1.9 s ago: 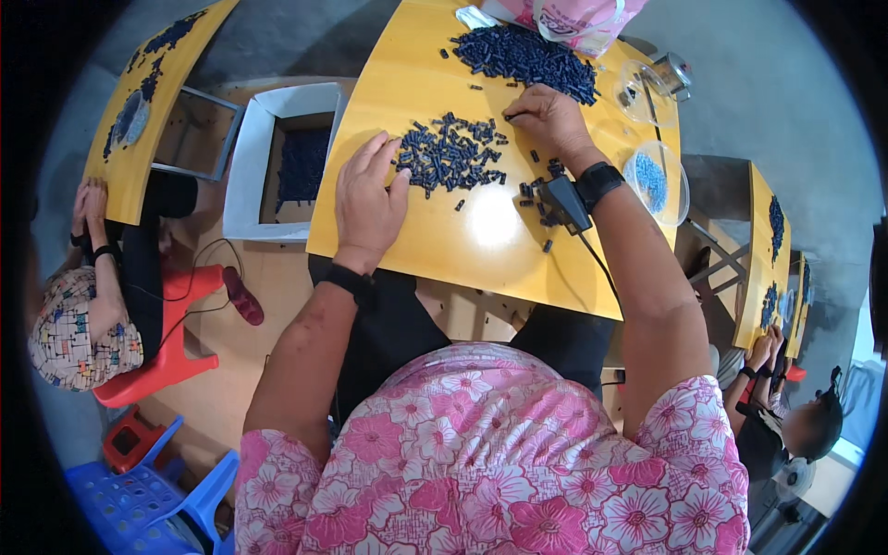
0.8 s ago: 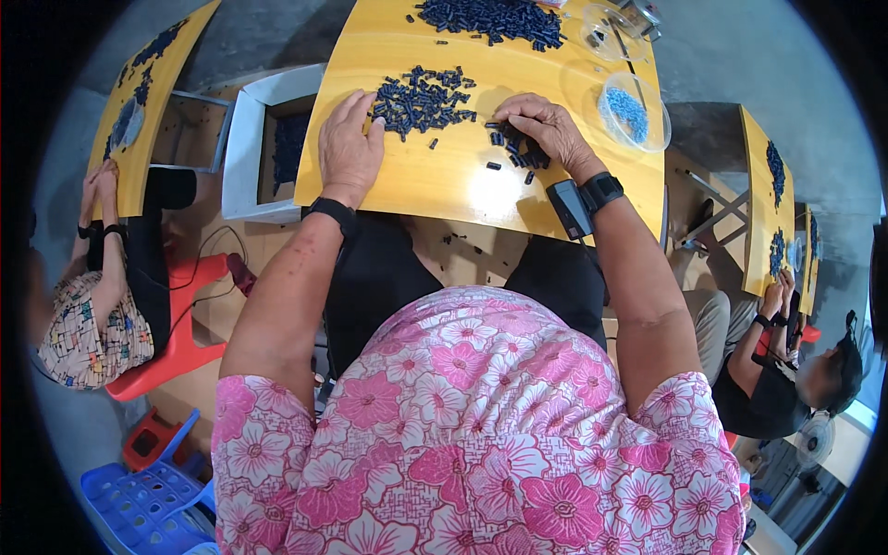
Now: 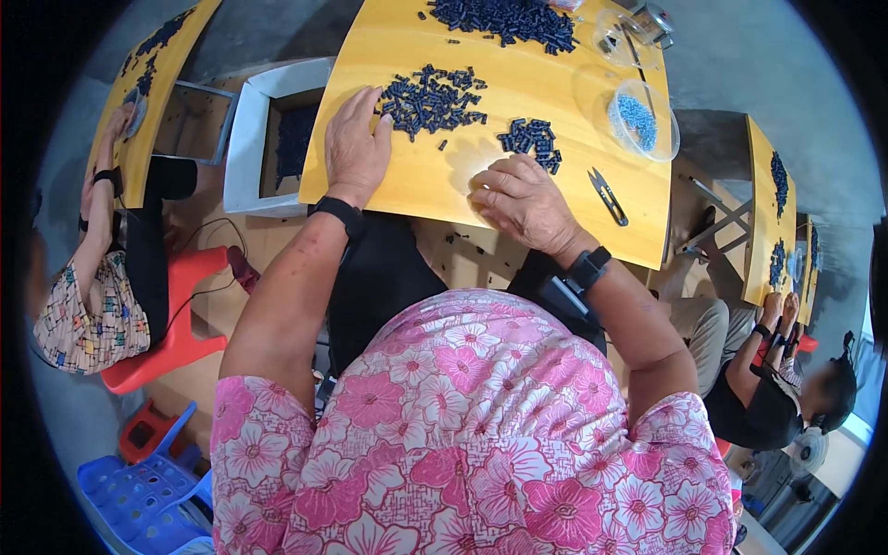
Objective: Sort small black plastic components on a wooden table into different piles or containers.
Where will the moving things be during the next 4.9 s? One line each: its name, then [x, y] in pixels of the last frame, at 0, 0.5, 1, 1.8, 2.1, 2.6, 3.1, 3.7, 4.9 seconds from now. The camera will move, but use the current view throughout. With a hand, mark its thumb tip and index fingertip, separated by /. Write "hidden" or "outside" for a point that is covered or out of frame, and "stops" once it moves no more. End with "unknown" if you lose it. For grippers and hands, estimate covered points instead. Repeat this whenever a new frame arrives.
medium pile of black plastic components: [431, 100] [431, 100] [431, 100] [413, 102] [410, 104] [426, 101] stops
right hand: [489, 214]/[480, 197] [505, 172]/[499, 139] [485, 136]/[489, 97] [425, 107]/[442, 69] [421, 100]/[434, 67] [506, 61]/[500, 34] [530, 70]/[524, 54] [517, 62]/[504, 51] [483, 93]/[468, 78]

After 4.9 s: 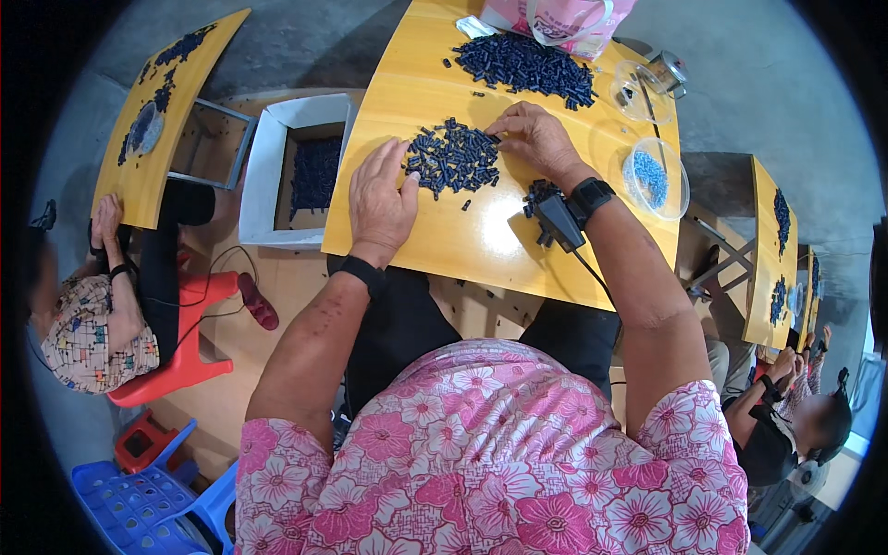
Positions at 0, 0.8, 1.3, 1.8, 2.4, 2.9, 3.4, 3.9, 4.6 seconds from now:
small black plastic component: hidden [519, 146] [517, 147] [527, 176] hidden hidden hidden hidden hidden
right hand: [504, 146]/[490, 131] [531, 127]/[525, 115] [529, 150]/[515, 139] [538, 171]/[525, 168] [526, 129]/[515, 119] [523, 106]/[515, 94] [534, 103]/[523, 87] [533, 100]/[524, 90] [481, 122]/[465, 109]

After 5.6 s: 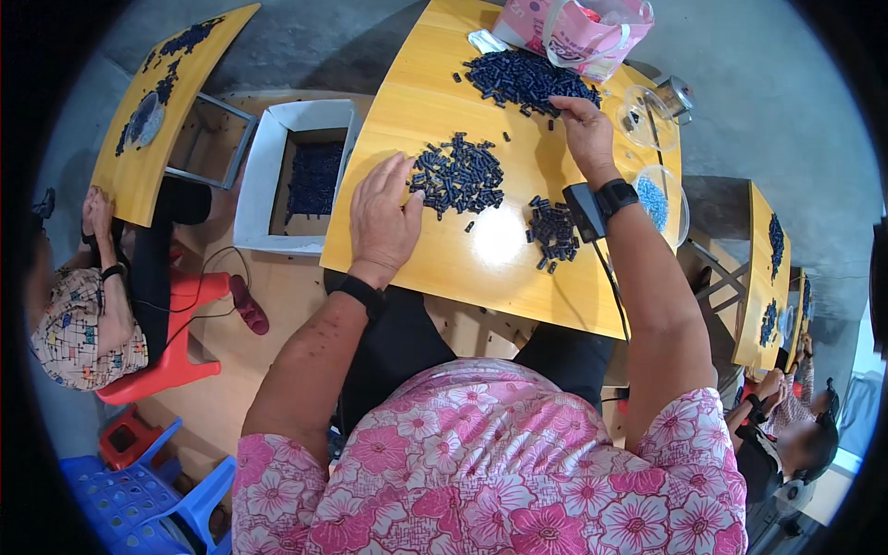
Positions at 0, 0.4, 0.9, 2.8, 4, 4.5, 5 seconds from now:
right hand: [557, 114]/[546, 103] [530, 124]/[525, 112] [578, 122]/[568, 111] [584, 146]/[580, 133] [569, 135]/[567, 123] [587, 134]/[592, 122] [594, 135]/[604, 117]

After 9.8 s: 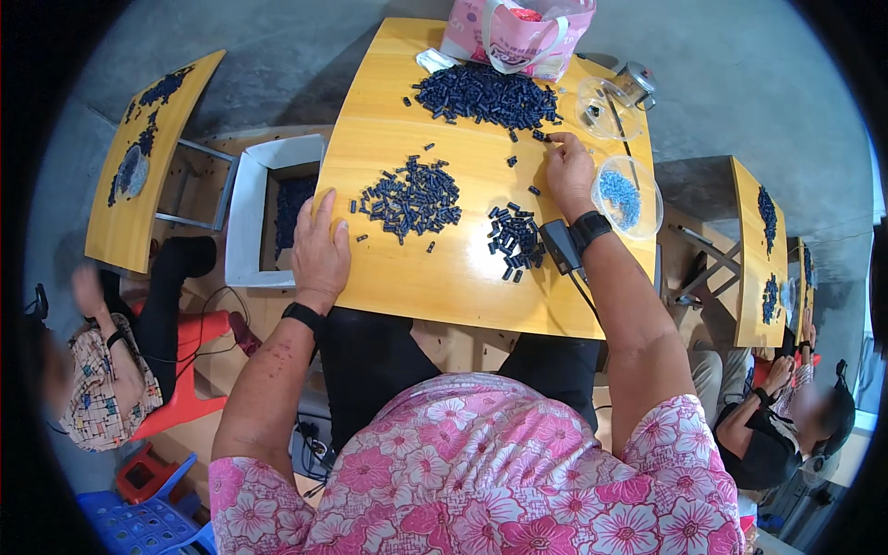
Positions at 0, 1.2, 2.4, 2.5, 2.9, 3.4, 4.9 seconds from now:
right hand: [553, 149]/[554, 138] [549, 150]/[550, 145] [530, 145]/[520, 130] [543, 144]/[537, 125] [534, 150]/[533, 135] [517, 151]/[518, 133] [524, 160]/[526, 154]

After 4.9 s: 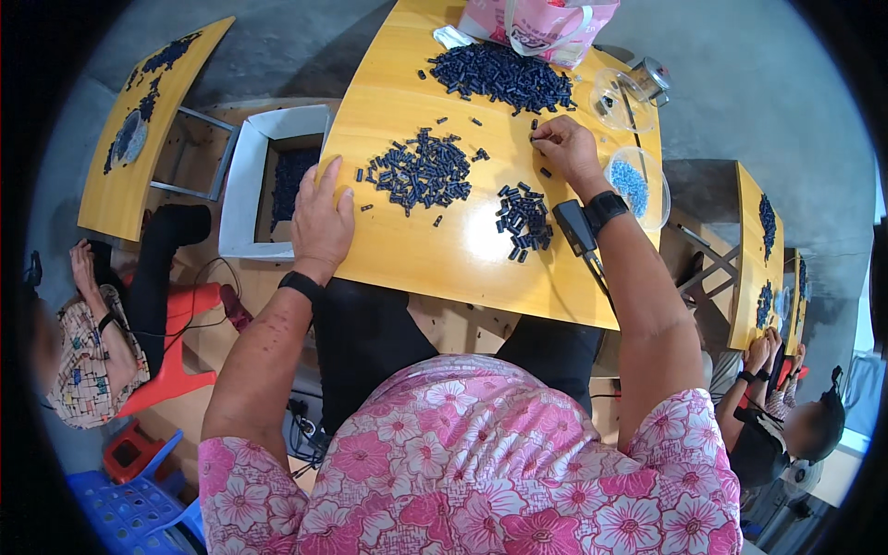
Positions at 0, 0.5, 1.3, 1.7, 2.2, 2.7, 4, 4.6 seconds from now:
small black plastic component: [545, 172] [545, 172] [525, 185] hidden hidden hidden hidden hidden
right hand: [534, 143]/[537, 137] [541, 130]/[536, 118] [532, 186]/[528, 178] [532, 129]/[527, 110] [528, 122]/[524, 119] [523, 127]/[518, 120] [474, 153]/[457, 133] [532, 118]/[529, 100]

